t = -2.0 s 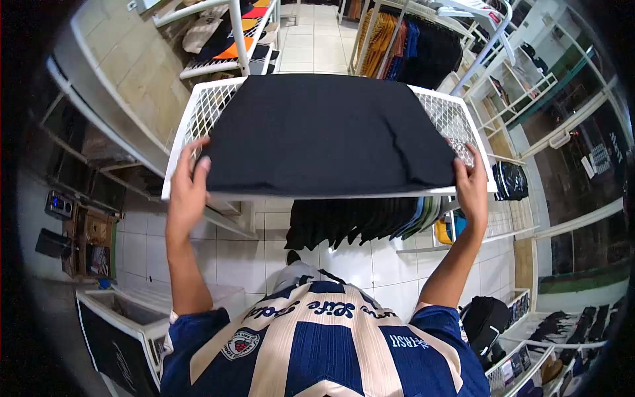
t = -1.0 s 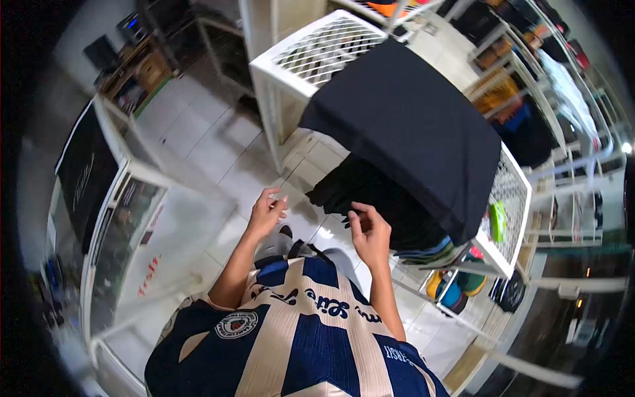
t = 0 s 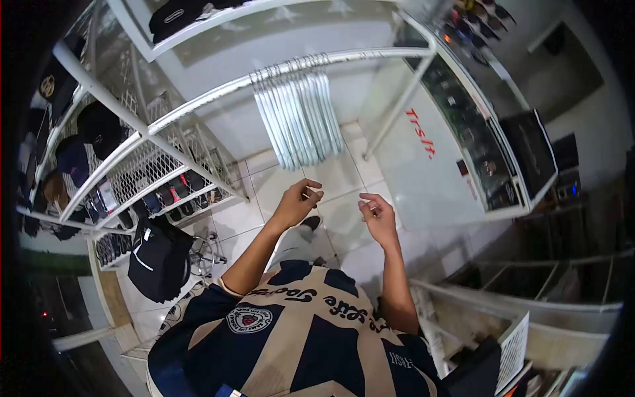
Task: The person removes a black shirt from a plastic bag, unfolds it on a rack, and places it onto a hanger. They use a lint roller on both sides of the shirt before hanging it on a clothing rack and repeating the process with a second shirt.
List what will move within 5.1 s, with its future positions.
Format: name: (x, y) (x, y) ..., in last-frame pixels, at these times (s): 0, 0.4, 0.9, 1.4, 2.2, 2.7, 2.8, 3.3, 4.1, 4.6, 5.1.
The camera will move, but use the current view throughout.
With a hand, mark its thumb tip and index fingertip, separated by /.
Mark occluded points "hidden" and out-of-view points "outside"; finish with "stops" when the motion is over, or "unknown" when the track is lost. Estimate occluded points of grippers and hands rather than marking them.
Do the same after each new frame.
black T-shirt with red print: (478, 369) (478, 369) (478, 369) (478, 369) (478, 369) (478, 369) (478, 369) (478, 369) outside outside outside
white hanger with red label: hidden (332, 103) (369, 101) (411, 254) outside outside (430, 393) (437, 390) (418, 396) outside outside
left hand: (321, 194)/(319, 188) (334, 121)/(334, 117) (352, 116)/(351, 107) (397, 236)/(410, 231) outside (421, 394)/(433, 383) (427, 388)/(436, 378) (436, 386)/(444, 376) (474, 378)/(479, 385) (487, 384)/(488, 392) (485, 381)/(486, 390)
right hand: (360, 204)/(360, 196) (340, 116)/(344, 113) (371, 131)/(370, 132) (391, 297)/(400, 299) outside outside outside outside (398, 396)/outside outside outside

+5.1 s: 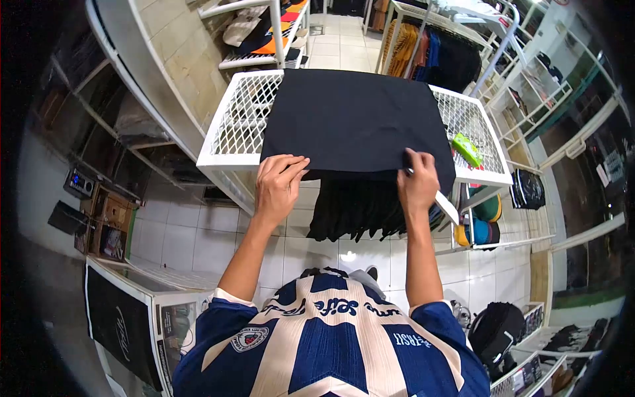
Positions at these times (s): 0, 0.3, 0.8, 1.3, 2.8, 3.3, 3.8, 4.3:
black T-shirt with red print: (357, 121) (358, 126) (359, 124) (359, 126) (354, 125) (356, 123) (353, 129) (348, 147)
white hanger with red label: (437, 198) (426, 193) (420, 181) hidden hidden hidden hidden hidden
left hand: (301, 172)/(307, 160) (322, 152)/(318, 139) (324, 146)/(319, 139) (320, 138)/(314, 132) (318, 127)/(311, 113) (297, 174)/(294, 151) (271, 178)/(273, 174) (291, 171)/(286, 173)
right hand: (404, 169)/(409, 150) (392, 159)/(393, 147) (439, 170)/(439, 158) (452, 193)/(455, 185) (389, 131)/(398, 126) (403, 179)/(409, 159) (422, 184)/(421, 182) (397, 171)/(403, 175)

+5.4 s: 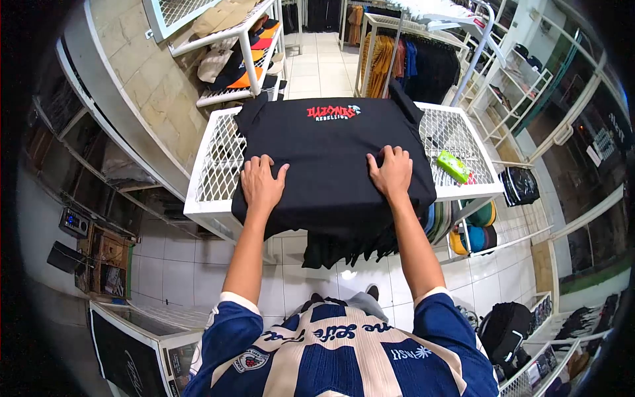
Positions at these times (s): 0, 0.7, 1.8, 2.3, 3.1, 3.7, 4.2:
black T-shirt with red print: (332, 164) (333, 165) (332, 184) (331, 184) (320, 163) (319, 164) (385, 259)
white hanger with red label: hidden hidden (331, 99) (331, 99) (317, 93) (323, 57) (384, 118)
left hand: (286, 168)/(271, 165) (276, 203)/(268, 189) (305, 190)/(296, 189) (302, 184)/(291, 168) (303, 177)/(290, 158) (292, 135)/(278, 107) (314, 167)/(307, 137)
right hand: (368, 157)/(386, 153) (383, 199)/(393, 178) (394, 183)/(402, 187) (394, 183)/(401, 165) (328, 95)/(335, 98) (327, 25)/(328, 23) (419, 170)/(435, 163)

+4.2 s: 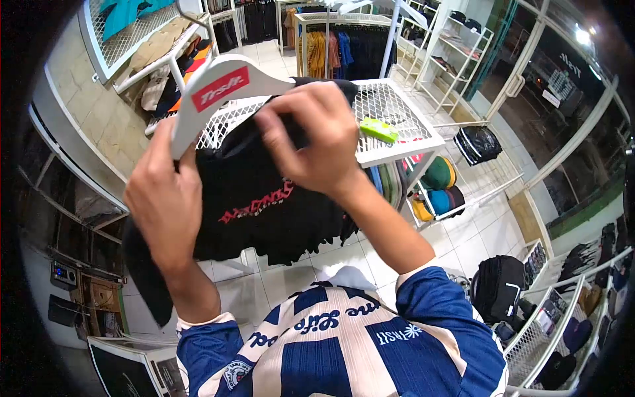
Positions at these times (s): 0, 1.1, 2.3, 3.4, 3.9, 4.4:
black T-shirt with red print: (260, 203) (399, 268) (399, 260) (383, 250) (332, 284) (271, 347)
white hanger with red label: (222, 87) (397, 191) (405, 204) (372, 218) (279, 277) (206, 348)
green lint brush: (378, 130) (378, 130) (378, 130) (368, 130) (311, 303) (300, 229)
left hand: (185, 139)/(175, 119) (374, 218)/(354, 218) (389, 213)/(365, 217) (363, 209)/(345, 218) (266, 267)/(270, 278) (194, 339)/(202, 334)
right hand: (266, 117)/(276, 106) (400, 236)/(414, 221) (418, 225)/(420, 222) (368, 135)/(368, 113) (322, 303)/(307, 288) (292, 240)/(304, 201)

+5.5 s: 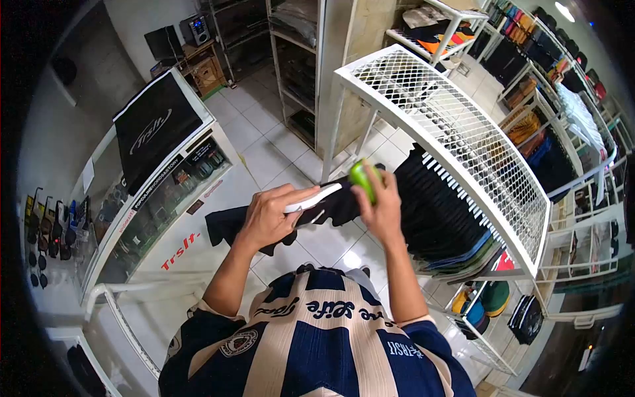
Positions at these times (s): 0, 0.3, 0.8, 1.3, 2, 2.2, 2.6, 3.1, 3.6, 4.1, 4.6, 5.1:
black T-shirt with red print: (308, 213) (311, 206) (297, 208) (327, 218) (336, 225) (339, 221) (317, 213) (322, 180) (306, 202) (315, 210) (331, 219) (383, 232)
white hanger with red label: (308, 201) (309, 210) (310, 221) (315, 210) (309, 184) (318, 186) (322, 168) (305, 142) (293, 153) (289, 164) (316, 178) (367, 218)
green lint brush: (364, 181) (385, 174) (372, 188) (396, 196) (413, 207) (422, 199) (381, 215) (331, 214) (371, 157) (407, 178) (438, 205) (461, 246)
left hand: (299, 210)/(316, 187) (286, 219)/(315, 197) (288, 230)/(313, 211) (300, 216)/(324, 197) (325, 188)/(318, 188) (335, 196)/(329, 189) (329, 192)/(322, 173) (321, 149)/(314, 152) (288, 151)/(286, 174) (282, 162)/(280, 187) (313, 180)/(310, 183) (364, 224)/(358, 214)
right hand: (356, 190)/(365, 165) (378, 180)/(392, 155) (363, 197)/(374, 173) (384, 202)/(406, 182) (396, 210)/(426, 194) (413, 202)/(431, 191) (367, 245)/(365, 206) (312, 231)/(329, 200) (361, 168)/(385, 147) (399, 176)/(420, 173) (430, 202)/(452, 199) (456, 247)/(478, 239)

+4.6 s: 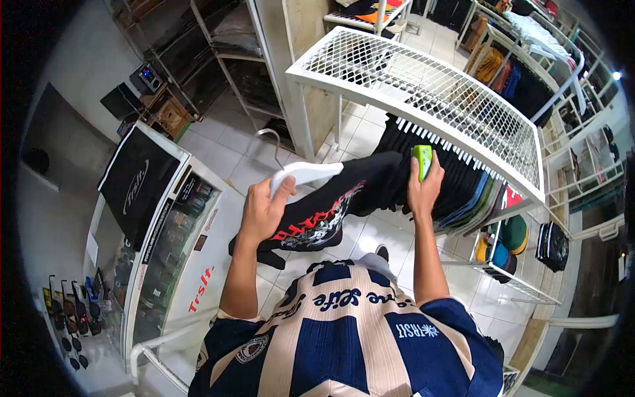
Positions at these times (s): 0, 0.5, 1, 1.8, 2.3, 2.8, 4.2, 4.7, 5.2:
black T-shirt with red print: (322, 208) (376, 204) (424, 230) (499, 236) (498, 237) (451, 230) (356, 131) (365, 148) (370, 151)
white hanger with red label: (296, 175) (356, 196) (437, 223) (492, 202) (491, 198) (431, 204) hidden hidden hidden
green lint brush: (423, 162) (457, 194) (486, 195) (524, 224) (517, 209) (531, 164) (523, 157) stops
left hand: (292, 177)/(293, 182) (355, 202)/(347, 195) (417, 225)/(438, 210) (495, 207)/(482, 206) (495, 201)/(484, 204) (438, 217)/(428, 210) (346, 129)/(349, 127) (369, 142)/(368, 128) (383, 153)/(384, 134)
right hand: (414, 162)/(435, 152) (454, 196)/(474, 181) (490, 206)/(501, 187) (527, 232)/(544, 222) (521, 217)/(537, 205) (522, 170)/(533, 161) (354, 132)/(363, 133) (378, 151)/(391, 142) (380, 157)/(394, 144)

